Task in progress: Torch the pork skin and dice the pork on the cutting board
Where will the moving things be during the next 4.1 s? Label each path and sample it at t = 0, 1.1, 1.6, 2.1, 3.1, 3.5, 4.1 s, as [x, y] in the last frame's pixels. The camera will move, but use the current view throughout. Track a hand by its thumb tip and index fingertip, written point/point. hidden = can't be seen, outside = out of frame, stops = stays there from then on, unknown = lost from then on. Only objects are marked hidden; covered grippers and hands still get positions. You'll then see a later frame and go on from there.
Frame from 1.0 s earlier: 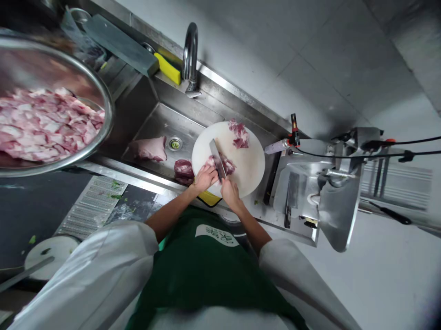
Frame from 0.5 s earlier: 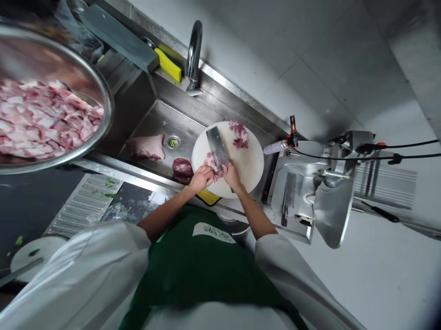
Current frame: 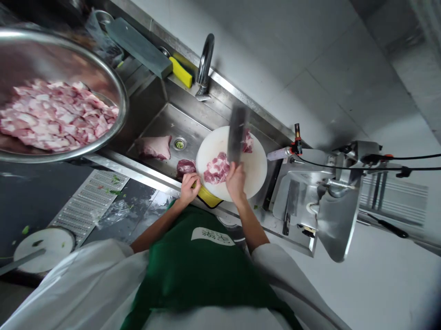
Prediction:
steel cleaver: [236, 135] [220, 184] [246, 191] [251, 191] [236, 154] [233, 163] [235, 139]
marbled pork slab: [216, 169] [216, 169] [216, 169] [229, 170] [227, 166] [227, 165] [223, 164]
left hand: [199, 179]/[201, 179] [167, 163]/[167, 163] [196, 166]/[194, 165] [227, 170]/[228, 162] [227, 166]/[228, 153] [226, 167]/[227, 154] [221, 167]/[221, 163]
right hand: [231, 164]/[232, 164] [228, 204]/[228, 205] [246, 210]/[244, 211] [247, 205]/[242, 207] [232, 172]/[230, 172] [231, 181]/[229, 182] [232, 158]/[230, 159]

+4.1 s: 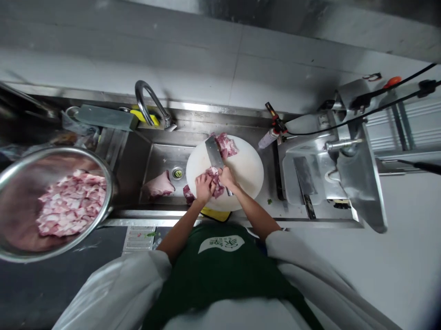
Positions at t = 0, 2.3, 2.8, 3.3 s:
steel cleaver: [215, 153] hidden [259, 209] hidden
marbled pork slab: [214, 182] [179, 198] hidden hidden
red and white pork cut: [227, 145] [227, 145] [225, 145] [225, 162]
left hand: [214, 184]/[213, 180] [185, 198]/[185, 196] [219, 159]/[219, 153] [224, 175]/[229, 172]

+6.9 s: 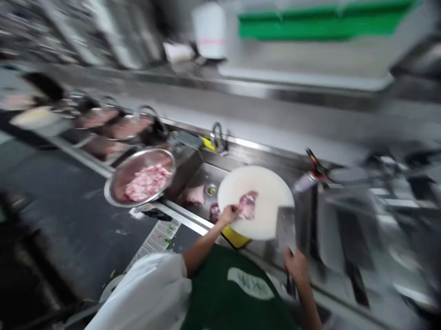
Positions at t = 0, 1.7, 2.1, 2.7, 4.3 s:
steel cleaver: [286, 229] [238, 186] [241, 215] [260, 213] [248, 191]
red and white pork cut: [247, 204] [249, 195] stops
fatty pork strip: hidden [229, 208] [222, 208] [238, 210] [217, 216]
left hand: [242, 216]/[236, 221] [229, 210]/[226, 209] [221, 207]/[218, 208] [235, 215]/[238, 212] [222, 212]/[222, 213]
right hand: [278, 243]/[279, 242] [249, 210]/[248, 205] [254, 233]/[252, 229] [269, 232]/[270, 232] [255, 212]/[257, 212]

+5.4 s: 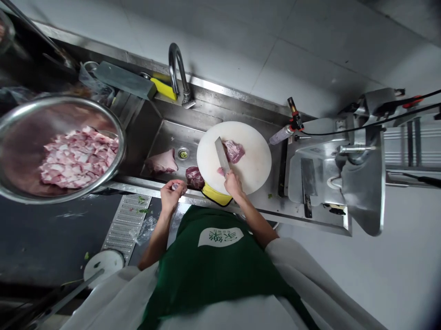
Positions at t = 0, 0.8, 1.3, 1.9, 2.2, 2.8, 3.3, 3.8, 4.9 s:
steel cleaver: [223, 157] [225, 166] [229, 145] [233, 156] [214, 162] [236, 166] [219, 164] [239, 177] [218, 163]
fatty pork strip: [177, 187] [210, 172] [218, 175] [211, 175] [211, 176] [200, 175] [216, 176] [214, 171] [222, 179]
left hand: [186, 182]/[184, 183] [218, 171]/[216, 169] [195, 174]/[195, 174] [208, 174]/[208, 172] [214, 178]/[215, 178] [205, 173]/[206, 173] [219, 177]/[220, 177] [220, 175]/[218, 177] [223, 181]/[223, 184]
right hand: [229, 176]/[227, 175] [234, 185]/[234, 182] [234, 178]/[236, 171] [238, 179]/[239, 177] [222, 183]/[222, 181] [244, 187]/[244, 184] [229, 185]/[229, 183] [248, 194]/[248, 194] [225, 182]/[225, 180]

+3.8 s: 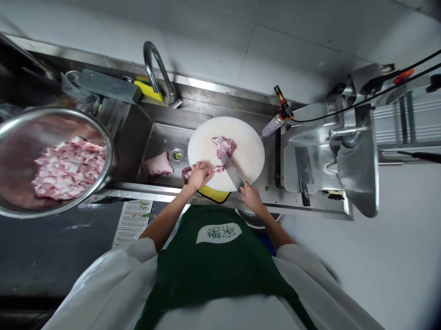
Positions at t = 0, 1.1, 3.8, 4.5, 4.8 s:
steel cleaver: [232, 172] [209, 160] [253, 175] [237, 157] [249, 152]
red and white pork cut: [224, 146] [224, 146] hidden [231, 171] [225, 164]
fatty pork strip: [205, 169] [214, 176] hidden hidden hidden
right hand: [242, 188]/[243, 188] [218, 178]/[218, 177] [253, 190]/[252, 191] [242, 172]/[243, 172] [252, 167]/[253, 167]

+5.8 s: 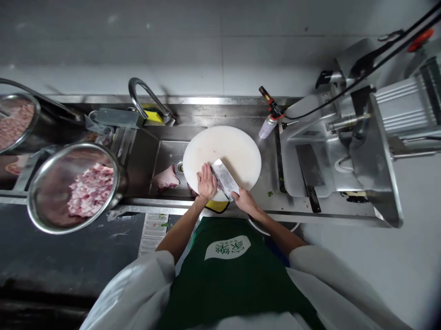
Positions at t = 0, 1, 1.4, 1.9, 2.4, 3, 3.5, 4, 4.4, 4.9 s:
steel cleaver: [225, 180] [204, 158] [226, 180] [206, 163] [204, 166] [222, 180] [231, 176] [239, 174] [221, 177] [215, 175]
red and white pork cut: [209, 182] [207, 176] [212, 182] [209, 180] [206, 185] [187, 188] [200, 175] [208, 179] stops
left hand: [214, 176]/[209, 164] [209, 176]/[203, 165] [214, 180]/[209, 167] [211, 179]/[207, 167] [202, 181]/[206, 181] [181, 180]/[184, 182] [204, 168]/[204, 166] [203, 175]/[202, 172] [213, 180]/[215, 180] [211, 184]/[212, 183]
right hand: [231, 190]/[234, 190] [213, 173]/[215, 172] [233, 193]/[237, 193] [214, 178]/[218, 177] [213, 181]/[216, 179] [233, 195]/[237, 195] [242, 192]/[245, 192] [248, 191]/[250, 190] [237, 188]/[239, 187] [232, 186]/[234, 185]

